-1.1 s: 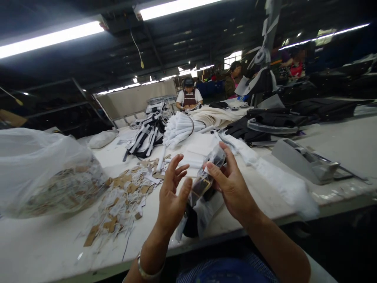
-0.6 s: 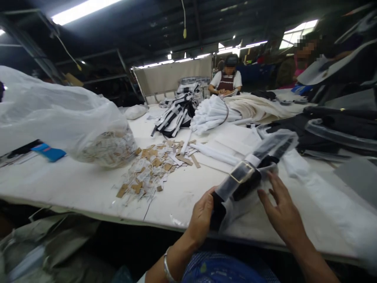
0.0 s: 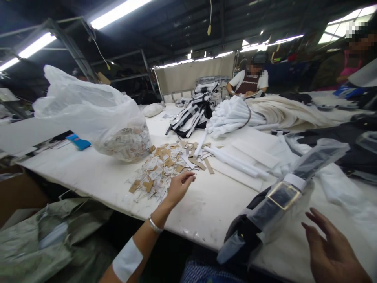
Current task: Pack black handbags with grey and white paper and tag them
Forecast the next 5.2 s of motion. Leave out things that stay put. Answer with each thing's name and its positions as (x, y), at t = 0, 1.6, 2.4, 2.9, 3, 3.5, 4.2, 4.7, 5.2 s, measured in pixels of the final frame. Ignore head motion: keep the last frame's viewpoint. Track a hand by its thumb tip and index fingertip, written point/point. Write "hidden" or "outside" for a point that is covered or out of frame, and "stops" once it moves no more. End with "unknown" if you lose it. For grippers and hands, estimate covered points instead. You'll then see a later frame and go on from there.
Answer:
brown and white hang tag with string: hidden (197, 143) hidden (360, 267) (372, 251) (326, 250) hidden (338, 266) (316, 263)
left hand: (195, 176)/(196, 174) (197, 106)/(195, 101) unknown

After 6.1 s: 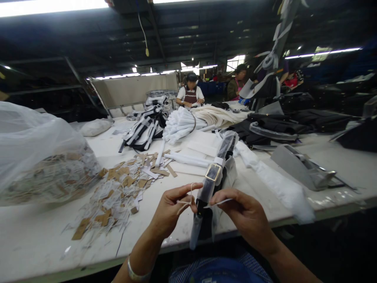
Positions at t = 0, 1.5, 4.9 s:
left hand: (196, 197)/(199, 186) (239, 254)/(238, 257) unknown
right hand: (217, 203)/(215, 203) (212, 196)/(204, 193) (296, 102)/(291, 110)

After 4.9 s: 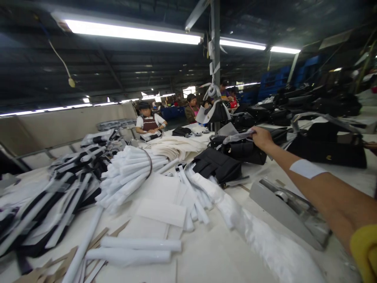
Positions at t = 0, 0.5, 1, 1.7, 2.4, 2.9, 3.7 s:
black handbag with gold clasp: (244, 151) hidden hidden outside outside stops

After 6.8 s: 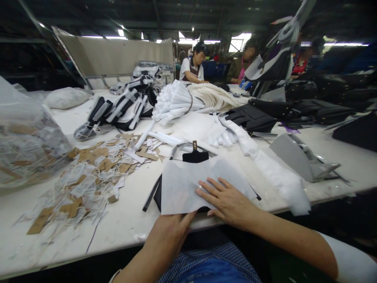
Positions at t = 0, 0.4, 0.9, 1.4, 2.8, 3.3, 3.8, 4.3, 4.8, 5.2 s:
black handbag with gold clasp: (199, 187) (199, 187) (199, 187) (199, 187) (199, 187) (199, 187) (199, 176) (199, 184) (199, 183) (199, 180)
left hand: (189, 225)/(198, 209) (199, 196)/(204, 183) (194, 198)/(198, 185) (194, 199)/(197, 186) (193, 203)/(196, 178) (185, 183)/(190, 173) (187, 166)/(187, 162) (188, 167)/(187, 167) (197, 170)/(200, 167) (200, 192)/(203, 175)
right hand: (208, 212)/(197, 191) (206, 216)/(197, 190) (211, 190)/(199, 184) (211, 192)/(200, 188) (214, 192)/(203, 177) (213, 191)/(207, 172) (213, 166)/(209, 163) (209, 167)/(203, 162) (210, 168)/(202, 163) (205, 151)/(202, 145)

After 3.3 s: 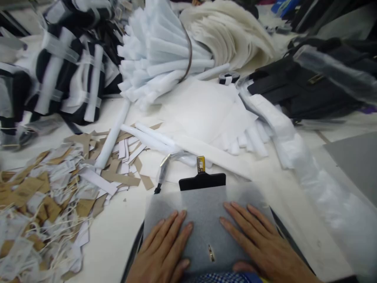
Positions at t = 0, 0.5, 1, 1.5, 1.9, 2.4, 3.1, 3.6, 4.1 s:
black handbag with gold clasp: (207, 232) (208, 236) (208, 234) (208, 236) (210, 240) (210, 254) (211, 261) (209, 253) (208, 253)
thin grey-white paper sheet: (209, 232) (210, 243) (208, 241) (211, 248) stops
left hand: (185, 252)/(192, 226) (187, 248)/(185, 221) (188, 213)/(187, 204) (207, 241)/(210, 220) (213, 278)/(217, 236) (212, 279)/(216, 241) outside outside outside
right hand: (233, 262)/(222, 222) (239, 233)/(230, 218) (225, 206)/(213, 193) (225, 205)/(212, 194) (222, 192)/(215, 175) (225, 259)/(207, 256) (220, 279)/(210, 266) (214, 262)/(208, 260) (212, 272)/(213, 264)

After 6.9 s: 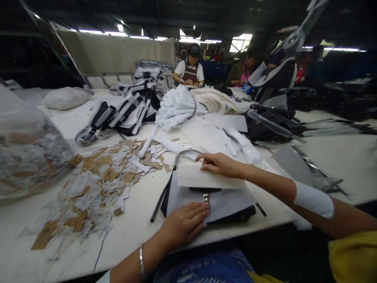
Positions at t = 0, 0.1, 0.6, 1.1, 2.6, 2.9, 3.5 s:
white rectangular foam pad: hidden (206, 191) (205, 201) (209, 206) stops
left hand: (205, 227)/(211, 213) (205, 228)/(212, 213) (204, 227)/(211, 215) (203, 230)/(210, 220) (217, 222)/(222, 200) (213, 223)/(219, 205) (213, 219)/(221, 205)

